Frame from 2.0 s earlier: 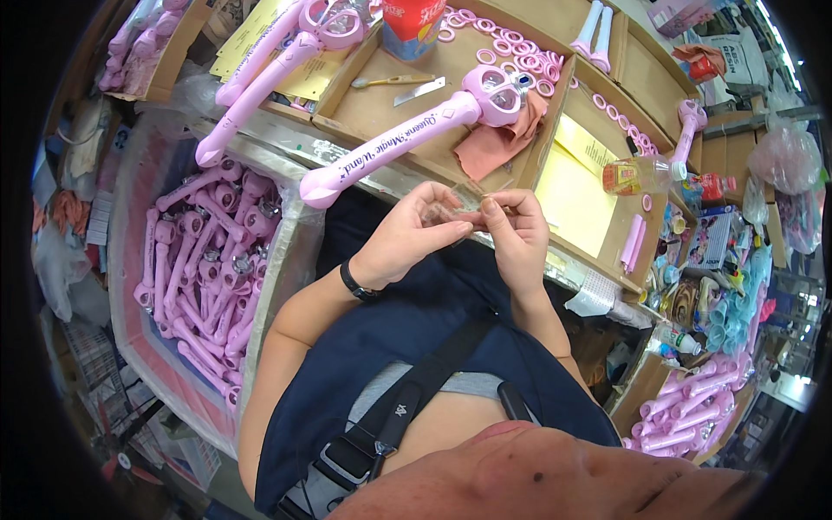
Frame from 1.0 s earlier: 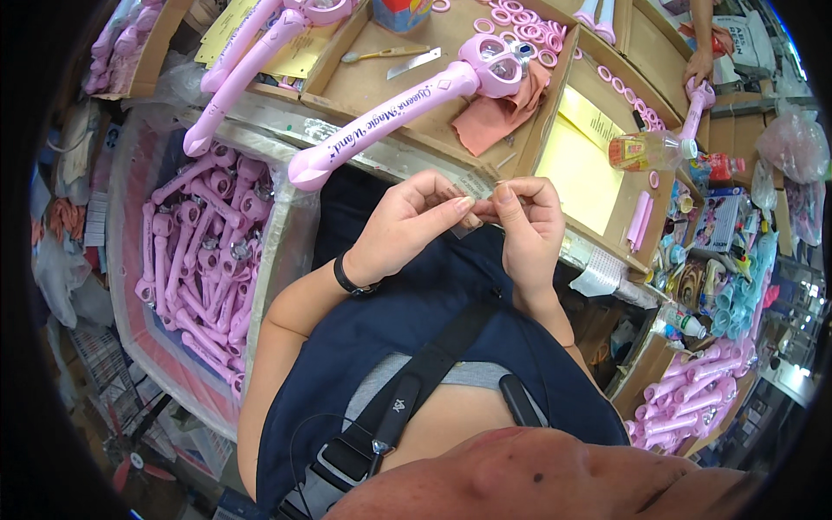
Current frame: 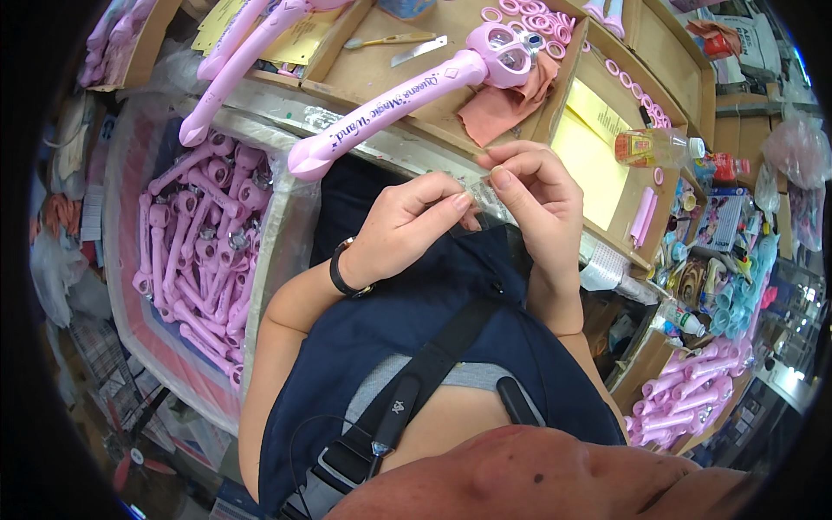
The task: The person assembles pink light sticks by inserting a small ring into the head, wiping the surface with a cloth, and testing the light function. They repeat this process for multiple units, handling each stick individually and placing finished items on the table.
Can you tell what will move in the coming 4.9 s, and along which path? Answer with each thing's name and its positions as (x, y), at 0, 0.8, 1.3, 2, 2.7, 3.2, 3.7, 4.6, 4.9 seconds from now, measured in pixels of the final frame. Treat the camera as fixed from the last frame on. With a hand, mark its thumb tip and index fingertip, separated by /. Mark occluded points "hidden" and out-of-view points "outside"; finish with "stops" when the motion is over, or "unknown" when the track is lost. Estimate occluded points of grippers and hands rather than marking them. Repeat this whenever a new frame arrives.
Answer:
pink light stick with silver crown: (411, 92) (411, 92) (411, 92) (411, 92) (407, 98) (466, 87) (303, 133) (318, 121) (309, 129)
clear printed label sticker: (485, 192) (513, 170) (531, 157) (481, 147) hidden hidden (463, 142) (445, 165) (408, 132)
clear printed label sticker: (469, 214) (439, 236) (423, 149) (413, 93) (195, 148) (291, 100) (279, 89) (253, 66) (242, 79)
left hand: (462, 201)/(470, 209) (426, 206)/(449, 211) (430, 189)/(431, 133) (453, 148)/(416, 75) (252, 151)/(187, 133) (326, 121)/(300, 80) (228, 128)/(243, 53) (244, 132)/(256, 54) (249, 146)/(246, 61)
right hand: (498, 174)/(497, 166) (637, 166)/(616, 162) (543, 166)/(544, 141) (481, 188)/(536, 120) (419, 90)/(509, 66) (444, 97)/(518, 50) (464, 182)/(493, 137) (506, 150)/(498, 146) (455, 126)/(457, 125)

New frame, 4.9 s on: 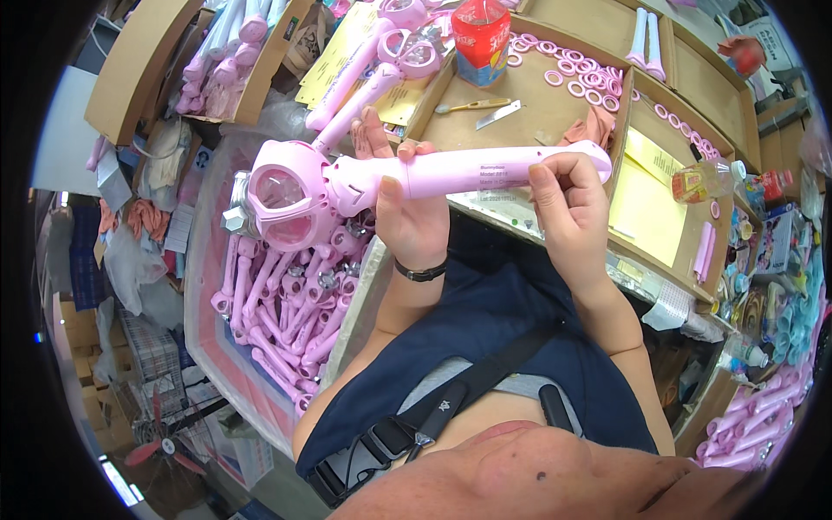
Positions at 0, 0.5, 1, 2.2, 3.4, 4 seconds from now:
pink light stick with silver crown: (422, 174) (417, 180) (420, 179) (396, 180) (694, 65) (686, 69)
clear printed label sticker: (501, 178) (489, 181) (490, 178) (480, 191) hidden hidden
clear printed label sticker: (369, 130) (367, 133) (370, 134) (347, 123) (381, 197) (431, 193)
left hand: (382, 179)/(366, 117) (384, 185)/(361, 120) (382, 189)/(356, 122) (373, 177)/(343, 119) (367, 211)/(379, 185) (390, 205)/(432, 177)
right hand: (534, 172)/(536, 172) (521, 173)/(526, 172) (520, 171)/(526, 174) (522, 197)/(541, 179) (670, 72)/(672, 81) (502, 169)/(492, 152)

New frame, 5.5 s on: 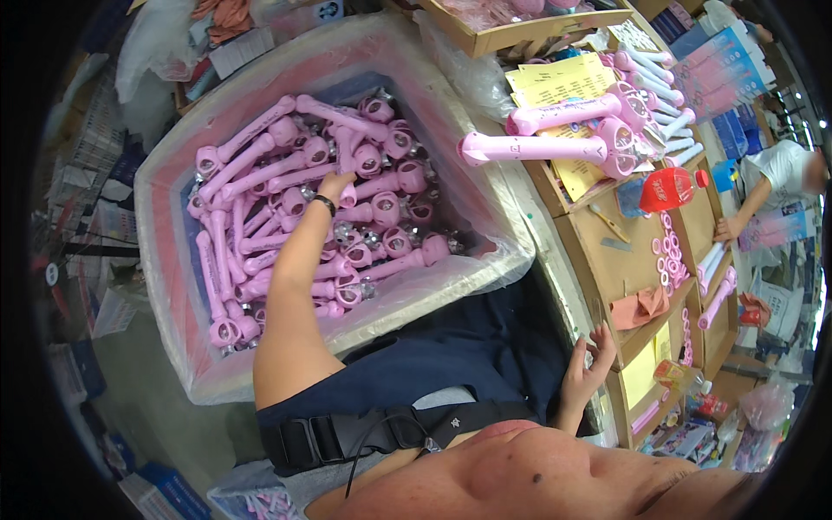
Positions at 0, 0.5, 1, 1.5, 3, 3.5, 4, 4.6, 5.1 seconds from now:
pink light stick with silver crown: (345, 156) (317, 221) (519, 308) (546, 329) (554, 330) (558, 339) (551, 338) (531, 331) (530, 336)
clear printed label sticker: hidden hidden hidden hidden hidden hidden hidden (672, 396) (584, 370)
left hand: (356, 173)/(348, 172) (375, 301)/(376, 263) (547, 327)/(551, 292) (570, 350)/(581, 322) (513, 311)/(534, 279) (545, 334)/(552, 303) (540, 349)/(540, 311) (512, 343)/(513, 304) (520, 352)/(521, 311)
right hand: (582, 341)/(603, 326) (503, 329)/(542, 282) (530, 379)/(552, 322) (535, 384)/(556, 340) (628, 371)/(662, 368) (575, 347)/(606, 325) (603, 338)/(632, 320) (665, 404)/(672, 400) (598, 371)/(598, 367)

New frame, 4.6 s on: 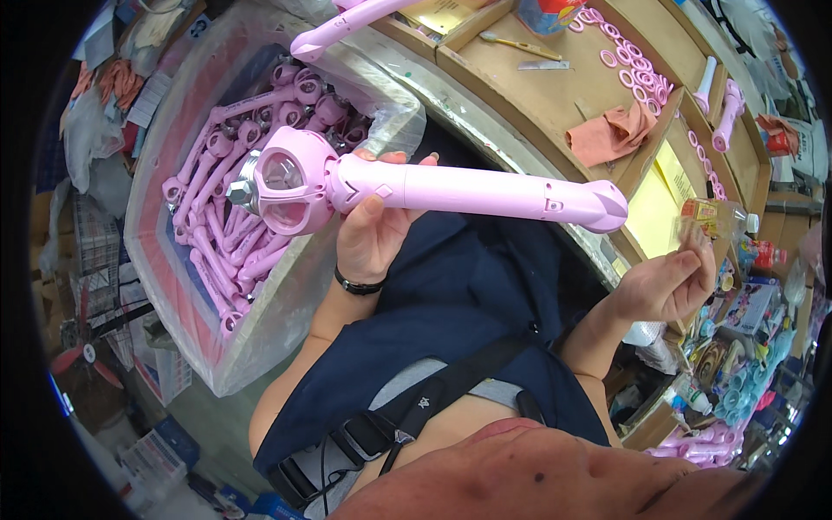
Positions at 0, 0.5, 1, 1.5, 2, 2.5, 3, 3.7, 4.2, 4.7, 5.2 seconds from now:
pink light stick with silver crown: (429, 187) (430, 194) (429, 193) (430, 193) (427, 194) (413, 134) (496, 71) (456, 122) (472, 150) (502, 173) (538, 184)
clear printed label sticker: (694, 231) (514, 214) (501, 208) (500, 207) (495, 206) (482, 197) (497, 152) (469, 204) hidden hidden hidden
salmon pink cloth: (611, 134) (611, 134) (611, 134) (611, 134) (611, 134) (611, 134) (611, 134) (611, 134) (614, 135) (537, 157) (543, 162)
left hand: (376, 201)/(367, 158) (393, 210)/(377, 161) (397, 209)/(379, 160) (399, 209)/(381, 160) (402, 211)/(384, 163) (369, 123)/(393, 79) (459, 79)/(509, 79) (489, 223)/(501, 152) (477, 222)/(479, 177) (518, 212)/(513, 185) (535, 229)/(526, 184)
right hand: (688, 248)/(697, 239) (538, 210)/(539, 205) (524, 198)/(527, 195) (523, 196)/(526, 195) (508, 200)/(522, 196) (501, 244)/(509, 195) (464, 229)/(474, 197) (450, 270)/(457, 224) (597, 135)/(598, 130) (521, 138)/(529, 110) (569, 136)/(569, 115)

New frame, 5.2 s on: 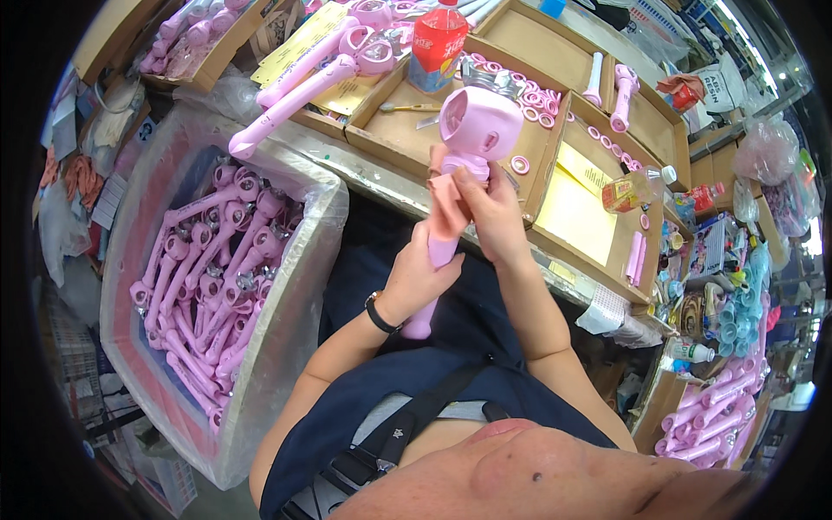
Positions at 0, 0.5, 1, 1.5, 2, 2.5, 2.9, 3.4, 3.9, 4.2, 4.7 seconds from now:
pink light stick with silver crown: (450, 218) (457, 219) (435, 215) (454, 217) (448, 206) (482, 187) (422, 155) (384, 225) (332, 213) (329, 233) (401, 262)
clear printed label sticker: hidden hidden hidden hidden hidden hidden (435, 220) (425, 271) (378, 231) (379, 262) hidden
salmon pink cloth: (446, 198) (406, 227) (446, 176) (415, 208) (424, 182) (414, 221) (412, 267) (438, 312) (436, 281) (466, 295) (432, 234)
left hand: (462, 259)/(444, 224) (463, 269)/(456, 222) (455, 240)/(448, 222) (465, 265)/(452, 233) (451, 253)/(433, 207) (353, 259)/(366, 235) (366, 221)/(350, 180) (311, 186)/(370, 153) (234, 207)/(277, 156) (233, 241)/(270, 163) (406, 203)/(400, 177)
right hand: (459, 169)/(459, 153) (482, 155)/(464, 140) (421, 193)/(449, 154) (463, 167)/(442, 148) (460, 148)/(452, 141) (444, 192)/(450, 182) (410, 269)/(431, 239) (451, 267)/(407, 283) (438, 284)/(461, 244) (438, 272)/(423, 275) (423, 196)/(464, 156)

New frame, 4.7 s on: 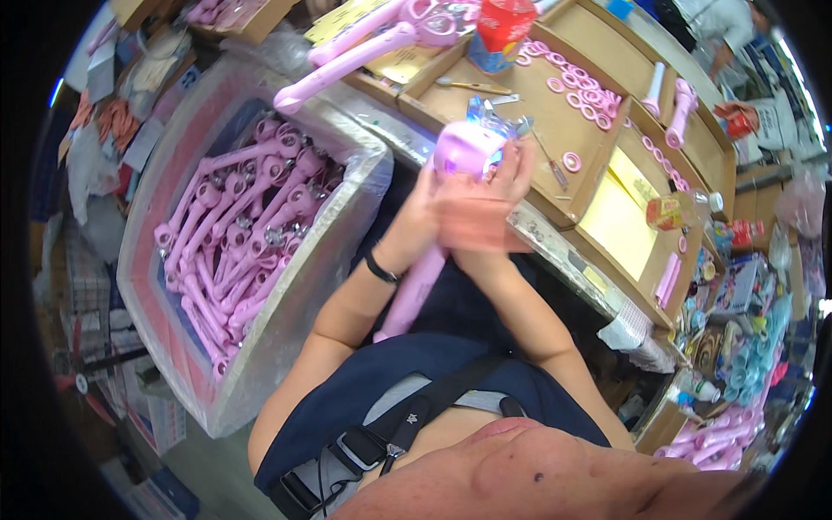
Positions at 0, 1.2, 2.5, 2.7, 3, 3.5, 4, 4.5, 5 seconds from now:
salmon pink cloth: (476, 217) (472, 161) (465, 188) (444, 197) (491, 244) (451, 261) (492, 281) (487, 244) (459, 261)
left hand: (453, 181)/(450, 154) (463, 264)/(453, 235) (468, 237)/(461, 195) (470, 231)/(469, 195) (471, 255)/(473, 211) (449, 239)/(456, 205) (471, 267)/(446, 207) (427, 187)/(478, 219) (439, 221)/(452, 193)
right hand: (472, 177)/(520, 142) (521, 149)/(510, 132) (497, 166)/(506, 146) (468, 191)/(517, 160) (516, 176)/(482, 149) (425, 238)/(430, 198) (468, 247)/(487, 208) (500, 201)/(524, 155) (478, 229)/(534, 174)

